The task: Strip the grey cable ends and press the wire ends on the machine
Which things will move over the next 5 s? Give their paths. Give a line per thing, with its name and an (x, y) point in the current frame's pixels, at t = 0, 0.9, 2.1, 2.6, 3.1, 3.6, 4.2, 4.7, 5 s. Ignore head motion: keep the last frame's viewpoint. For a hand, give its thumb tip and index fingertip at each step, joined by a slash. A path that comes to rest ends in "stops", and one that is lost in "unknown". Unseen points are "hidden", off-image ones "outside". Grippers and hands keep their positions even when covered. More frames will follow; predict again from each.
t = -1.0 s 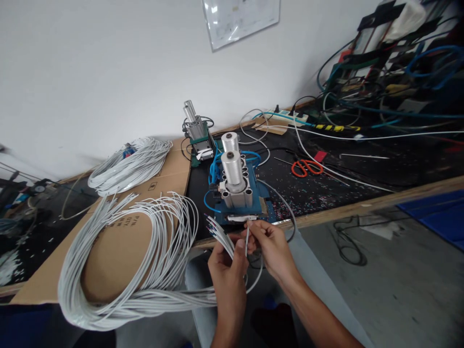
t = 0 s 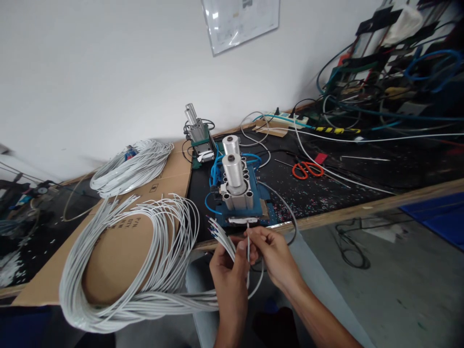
bundle of grey cables: (225, 241) (227, 272) outside (262, 290) (262, 266) (262, 273) (246, 277) (263, 293) (245, 279)
single grey cable: hidden (262, 285) (287, 331) (283, 295) (278, 284) (278, 280) (282, 295) (287, 326) (281, 319)
left hand: (242, 238)/(245, 244) (256, 262)/(253, 267) (295, 340)/(291, 344) (274, 301)/(277, 288) (270, 278)/(274, 275) (276, 298)/(264, 271) (285, 283)/(278, 283) (292, 324)/(292, 327) (286, 317)/(282, 317)
right hand: (245, 229)/(246, 244) (260, 273)/(257, 287) (283, 314)/(268, 317) (284, 277)/(284, 294) (279, 279)/(277, 293) (273, 277)/(272, 290) (281, 288)/(280, 318) (279, 319)/(287, 341) (279, 312)/(292, 341)

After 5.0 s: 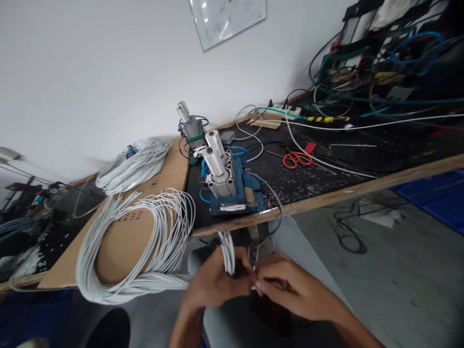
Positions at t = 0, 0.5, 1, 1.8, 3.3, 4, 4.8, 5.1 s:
bundle of grey cables: (228, 253) (221, 250) (221, 241) (206, 233) (189, 236) (178, 237) stops
single grey cable: (256, 282) (245, 263) (244, 259) (239, 234) (233, 232) (231, 229) stops
left hand: (260, 280)/(257, 280) (243, 244)/(244, 254) (242, 238)/(240, 246) (221, 224)/(219, 225) (209, 221)/(208, 223) (201, 217)/(201, 221) stops
right hand: (253, 276)/(265, 299) (243, 248)/(235, 263) (243, 247)/(245, 266) (237, 214)/(237, 226) (234, 208)/(234, 217) (232, 206)/(233, 213) stops

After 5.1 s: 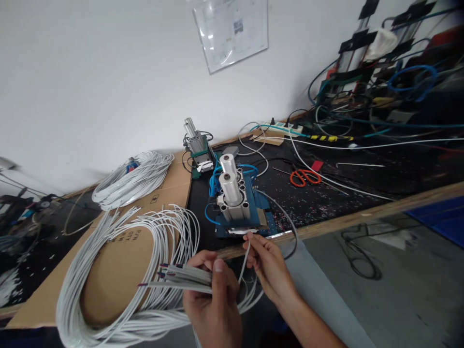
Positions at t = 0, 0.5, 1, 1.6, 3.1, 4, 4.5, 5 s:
bundle of grey cables: (188, 278) (201, 275) (233, 276) hidden (256, 333) (258, 319) (232, 289) (234, 268)
single grey cable: (246, 257) (254, 276) (265, 292) hidden hidden hidden hidden hidden
single grey cable: hidden hidden hidden (283, 303) outside outside (272, 328) (259, 302)
left hand: (217, 255)/(213, 255) (224, 260)/(222, 260) (260, 274)/(257, 272) unknown
right hand: (248, 232)/(244, 239) (250, 254)/(248, 267) (265, 286)/(259, 304) (283, 291)/(286, 313) outside (284, 331)/outside (263, 314)/(263, 329) (250, 283)/(255, 296)

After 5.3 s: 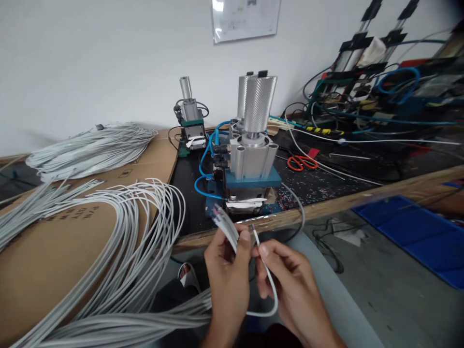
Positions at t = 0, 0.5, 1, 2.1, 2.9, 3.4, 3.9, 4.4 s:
bundle of grey cables: (228, 228) (242, 237) (259, 260) (227, 251) (221, 256) (228, 254) (225, 248) (224, 248)
single grey cable: (268, 271) (276, 270) (321, 320) (264, 273) (257, 266) (260, 263) (257, 260) (256, 258)
left hand: (248, 227)/(248, 233) (262, 244)/(264, 247) (298, 288)/(300, 307) (260, 249)/(257, 256) (251, 244)/(250, 255) (249, 247)/(253, 251) (251, 243)/(249, 251) (251, 241)/(249, 251)
right hand: (257, 246)/(255, 266) (271, 260)/(264, 282) (297, 292)/(310, 340) (261, 260)/(260, 300) (257, 257)/(239, 262) (259, 257)/(246, 266) (257, 257)/(249, 274) (253, 254)/(245, 273)

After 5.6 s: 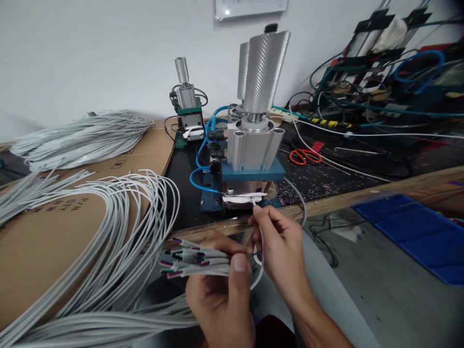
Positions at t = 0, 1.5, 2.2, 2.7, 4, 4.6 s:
bundle of grey cables: (203, 261) (206, 266) (220, 236) (255, 241) (269, 278) (241, 251)
single grey cable: (261, 242) (254, 232) (269, 252) (269, 236) hidden hidden
single grey cable: hidden hidden hidden hidden (296, 322) (284, 296)
left hand: (237, 247)/(243, 253) (237, 262)/(244, 259) (237, 245)/(243, 240) (270, 249)/(268, 256) (279, 294)/(279, 306) (270, 253)/(270, 273)
right hand: (251, 203)/(252, 228) (248, 201)/(249, 224) (269, 259)/(266, 285) (306, 288)/(315, 309) (277, 297)/(284, 322) (277, 260)/(273, 290)

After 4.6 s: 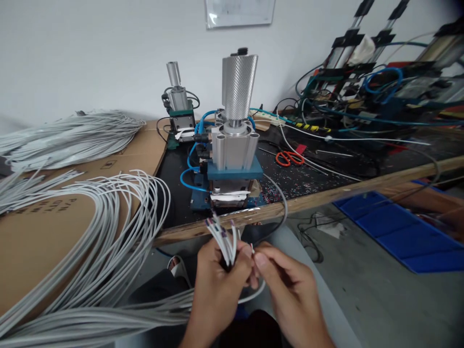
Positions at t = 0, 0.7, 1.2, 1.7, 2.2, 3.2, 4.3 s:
bundle of grey cables: (226, 244) (216, 243) (214, 239) (167, 252) (168, 262) (166, 275) (170, 264)
single grey cable: (261, 280) (250, 267) (252, 265) (242, 238) (233, 236) (231, 234) (240, 246)
left hand: (251, 244)/(251, 261) (246, 240)/(242, 251) (240, 239)/(239, 248) (201, 232)/(202, 240) (202, 241)/(202, 248) (203, 255)/(202, 259) (203, 250)/(206, 251)
right hand: (257, 250)/(252, 277) (246, 250)/(234, 266) (249, 255)/(243, 278) (239, 215)/(236, 227) (232, 207)/(229, 219) (230, 204)/(229, 216) (236, 224)/(232, 235)

